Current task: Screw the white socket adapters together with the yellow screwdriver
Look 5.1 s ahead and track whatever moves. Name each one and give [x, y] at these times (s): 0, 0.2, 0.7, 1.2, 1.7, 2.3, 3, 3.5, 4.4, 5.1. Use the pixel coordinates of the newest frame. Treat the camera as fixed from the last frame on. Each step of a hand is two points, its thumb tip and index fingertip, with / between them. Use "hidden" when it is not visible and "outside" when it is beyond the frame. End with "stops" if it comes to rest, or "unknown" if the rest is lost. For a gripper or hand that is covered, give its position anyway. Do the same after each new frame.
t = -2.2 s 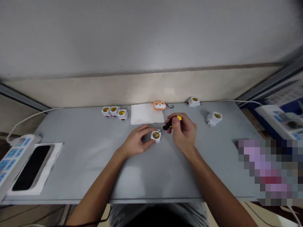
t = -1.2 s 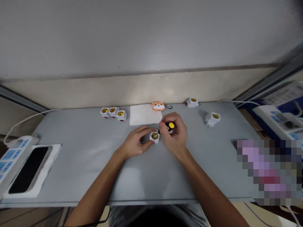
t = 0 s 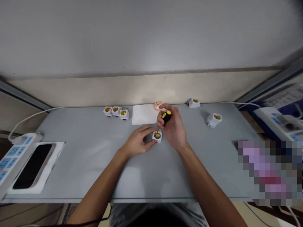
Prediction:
yellow and black screwdriver: [165, 120] [164, 122] [165, 120] [164, 121] [171, 123] [165, 124] [164, 127] [163, 125] hidden [174, 122]
white socket adapter: [157, 136] [158, 137] [157, 136] [157, 136] [158, 136] [158, 137] [157, 137] [158, 137] [105, 120] [105, 120]
white socket adapter: [194, 103] [194, 103] [194, 103] [194, 103] [194, 103] [194, 103] [194, 103] [194, 103] [194, 103] [168, 120]
left hand: [157, 140]/[160, 131] [157, 141]/[160, 132] [157, 141]/[159, 131] [157, 141]/[159, 132] [157, 141]/[160, 132] [156, 140]/[159, 133] [157, 141]/[159, 133] [157, 142]/[159, 131] [109, 120]/[104, 114] [148, 131]/[150, 121]
right hand: [173, 107]/[162, 112] [169, 108]/[162, 119] [171, 109]/[161, 113] [169, 112]/[162, 114] [168, 113]/[168, 117] [162, 117]/[166, 119] [162, 119]/[166, 122] [165, 118]/[158, 122] unknown

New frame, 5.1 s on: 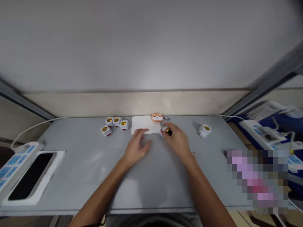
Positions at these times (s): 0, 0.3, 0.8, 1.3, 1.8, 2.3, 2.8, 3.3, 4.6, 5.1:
yellow and black screwdriver: [169, 132] [162, 137] [166, 142] [166, 141] [163, 139] [163, 138] [165, 141] [167, 141] [164, 143] [165, 143]
white socket adapter: [164, 131] [148, 146] [152, 150] [153, 149] [153, 151] stops
left hand: [146, 140]/[147, 131] [157, 150]/[156, 136] [157, 159]/[161, 154] stops
right hand: [163, 131]/[162, 126] [154, 133]/[152, 133] [172, 131]/[168, 144] [170, 131]/[166, 142] [161, 138]/[163, 138] [167, 133]/[164, 135] [169, 136]/[165, 142] [171, 135]/[166, 143] [168, 139]/[166, 142] [171, 140]/[166, 143]

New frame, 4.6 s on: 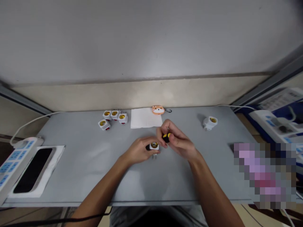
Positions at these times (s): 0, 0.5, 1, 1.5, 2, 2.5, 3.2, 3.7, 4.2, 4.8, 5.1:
right hand: [170, 135]/[167, 138] [172, 136]/[167, 139] [175, 131]/[167, 136] [173, 127]/[164, 139] [175, 127]/[167, 140] [168, 134]/[169, 134] [174, 136]/[166, 139] [174, 130]/[165, 141] [175, 125]/[167, 141] [175, 128]/[165, 137] [174, 136]/[170, 137]

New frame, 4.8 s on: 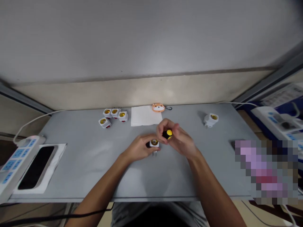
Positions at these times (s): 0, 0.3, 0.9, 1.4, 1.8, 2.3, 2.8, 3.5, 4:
right hand: [174, 125]/[165, 135] [173, 133]/[169, 135] [171, 129]/[164, 137] [171, 126]/[164, 130] [167, 127]/[158, 140] [171, 124]/[163, 139] [171, 123]/[163, 139] [172, 122]/[164, 137] [173, 121]/[166, 137]

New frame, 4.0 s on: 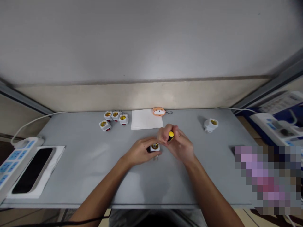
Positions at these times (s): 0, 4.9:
yellow and black screwdriver: [169, 137] [177, 130]
right hand: [175, 125]/[167, 141] [184, 115]/[184, 127]

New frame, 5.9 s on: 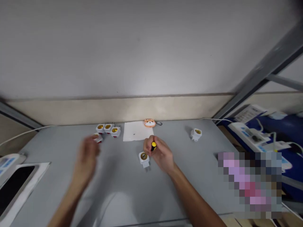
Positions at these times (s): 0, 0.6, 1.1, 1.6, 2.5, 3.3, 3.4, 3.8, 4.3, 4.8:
yellow and black screwdriver: [152, 147] [162, 140] [160, 140] [159, 138] [153, 138] [155, 137] [155, 137] [156, 137] [169, 134] [150, 142]
white socket adapter: [144, 159] [148, 154] [149, 154] [149, 154] [150, 155] [150, 155] [150, 155] [150, 154] [142, 147] [141, 139]
right hand: [154, 136]/[151, 150] [166, 129]/[161, 141] [164, 129]/[160, 141] [165, 130]/[156, 137] [157, 129]/[153, 134] [160, 128]/[153, 133] [159, 129]/[154, 133] [162, 128]/[154, 133] [173, 125]/[175, 129] [140, 151]/[143, 134]

